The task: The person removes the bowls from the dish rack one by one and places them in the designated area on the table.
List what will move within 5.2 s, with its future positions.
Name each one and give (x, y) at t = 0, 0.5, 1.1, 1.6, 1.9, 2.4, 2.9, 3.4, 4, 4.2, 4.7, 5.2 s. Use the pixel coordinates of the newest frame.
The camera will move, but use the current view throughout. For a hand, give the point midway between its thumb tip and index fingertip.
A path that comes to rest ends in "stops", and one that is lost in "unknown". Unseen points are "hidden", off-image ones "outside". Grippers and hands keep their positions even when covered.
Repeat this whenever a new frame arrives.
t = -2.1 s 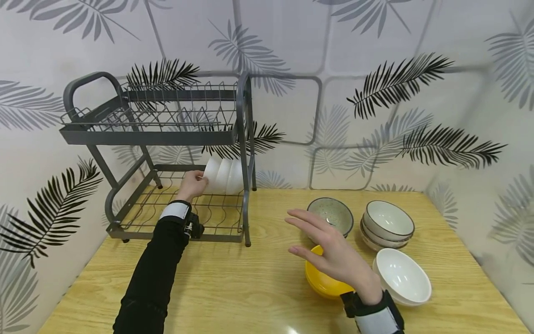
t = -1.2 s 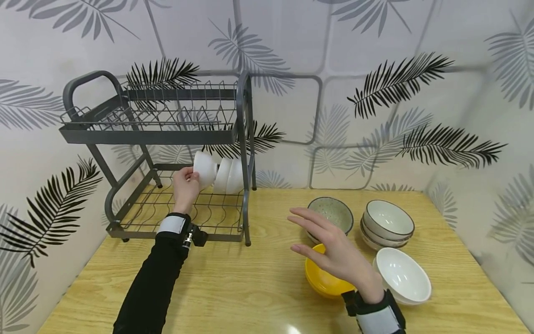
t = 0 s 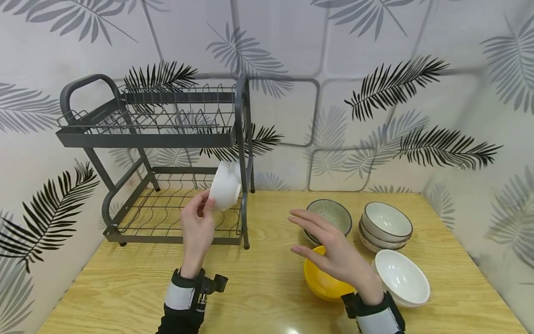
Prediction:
white bowl: (225, 188) (251, 204) (267, 212) (275, 220) (278, 225) (283, 229) (287, 230) (294, 229) (315, 230) (323, 231) (344, 236) (365, 239)
left hand: (222, 192) (244, 207) (261, 218) (268, 228) (272, 232) (276, 238) (278, 241) (281, 239) stops
right hand: (290, 229) (293, 226) (295, 223) (295, 222) (293, 224) (292, 237) (297, 245) (303, 248) (323, 251) (330, 253) (348, 257) (366, 261)

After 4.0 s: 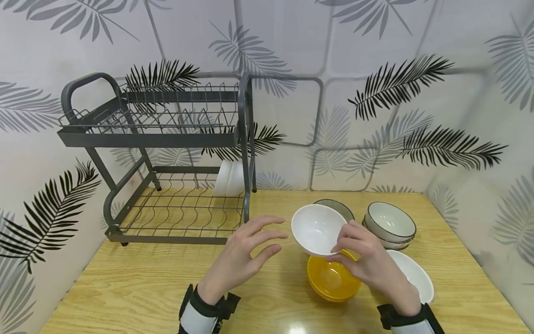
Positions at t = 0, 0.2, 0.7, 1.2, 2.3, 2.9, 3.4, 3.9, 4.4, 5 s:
white bowl: (319, 230) (327, 232) (347, 237) (368, 239) (398, 254) (401, 261) (399, 268) (402, 272) stops
right hand: (327, 251) (334, 254) (352, 258) (370, 262) (394, 276) (399, 282) (398, 287) (394, 292) (394, 294) (388, 287)

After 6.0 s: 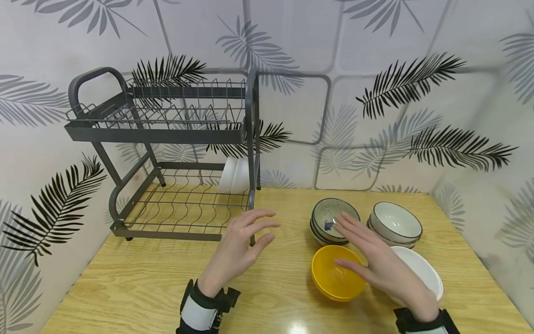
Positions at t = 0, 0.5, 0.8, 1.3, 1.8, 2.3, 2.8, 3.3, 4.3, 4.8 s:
left hand: (278, 226) (274, 221) (269, 216) (255, 206) (237, 198) (231, 187) (228, 180) (231, 177) stops
right hand: (329, 236) (303, 225) (295, 227) (293, 230) (295, 228) (297, 227) stops

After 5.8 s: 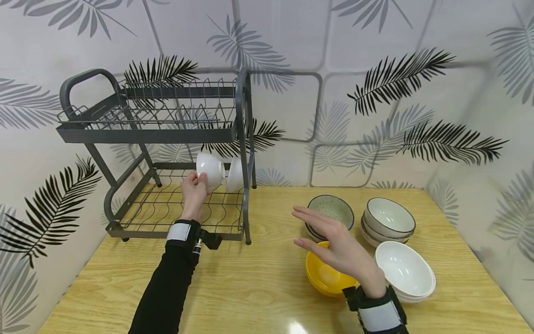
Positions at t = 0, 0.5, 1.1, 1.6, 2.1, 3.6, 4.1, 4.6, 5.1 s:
white bowl: (210, 172) (210, 172) (215, 179) (226, 186) (239, 187) (282, 208) (285, 216) (286, 223) (288, 226)
left hand: (212, 173) (212, 177) (216, 187) (225, 195) (237, 198) (274, 223) (277, 230) (280, 236) (281, 239)

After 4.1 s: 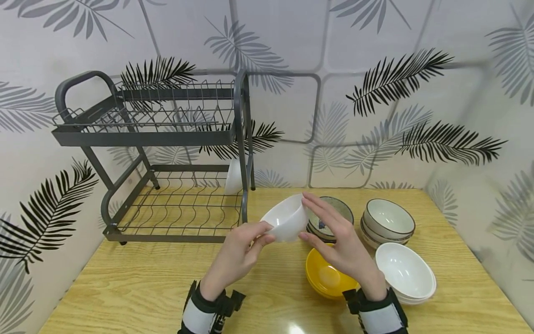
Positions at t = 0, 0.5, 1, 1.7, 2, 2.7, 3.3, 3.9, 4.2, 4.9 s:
white bowl: (285, 218) (285, 225) (287, 228) (289, 221) (291, 218) (302, 217) (323, 220) (346, 226) (365, 231) (392, 241)
right hand: (301, 215) (298, 225) (297, 239) (298, 240) (296, 238) (307, 237) (326, 241) (351, 248) (366, 254) (389, 264)

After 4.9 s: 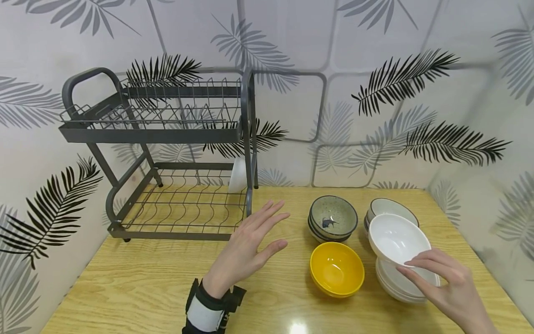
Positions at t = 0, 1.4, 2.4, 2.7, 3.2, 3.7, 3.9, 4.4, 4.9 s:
white bowl: (399, 240) (411, 263) (410, 268) stops
left hand: (288, 223) (289, 225) (285, 223) (282, 221) (269, 211) (249, 200) (244, 196) (236, 188) (238, 185)
right hand: (394, 263) (403, 282) (391, 268) (373, 258) (337, 245) (322, 245) (320, 246) (316, 248) (317, 250)

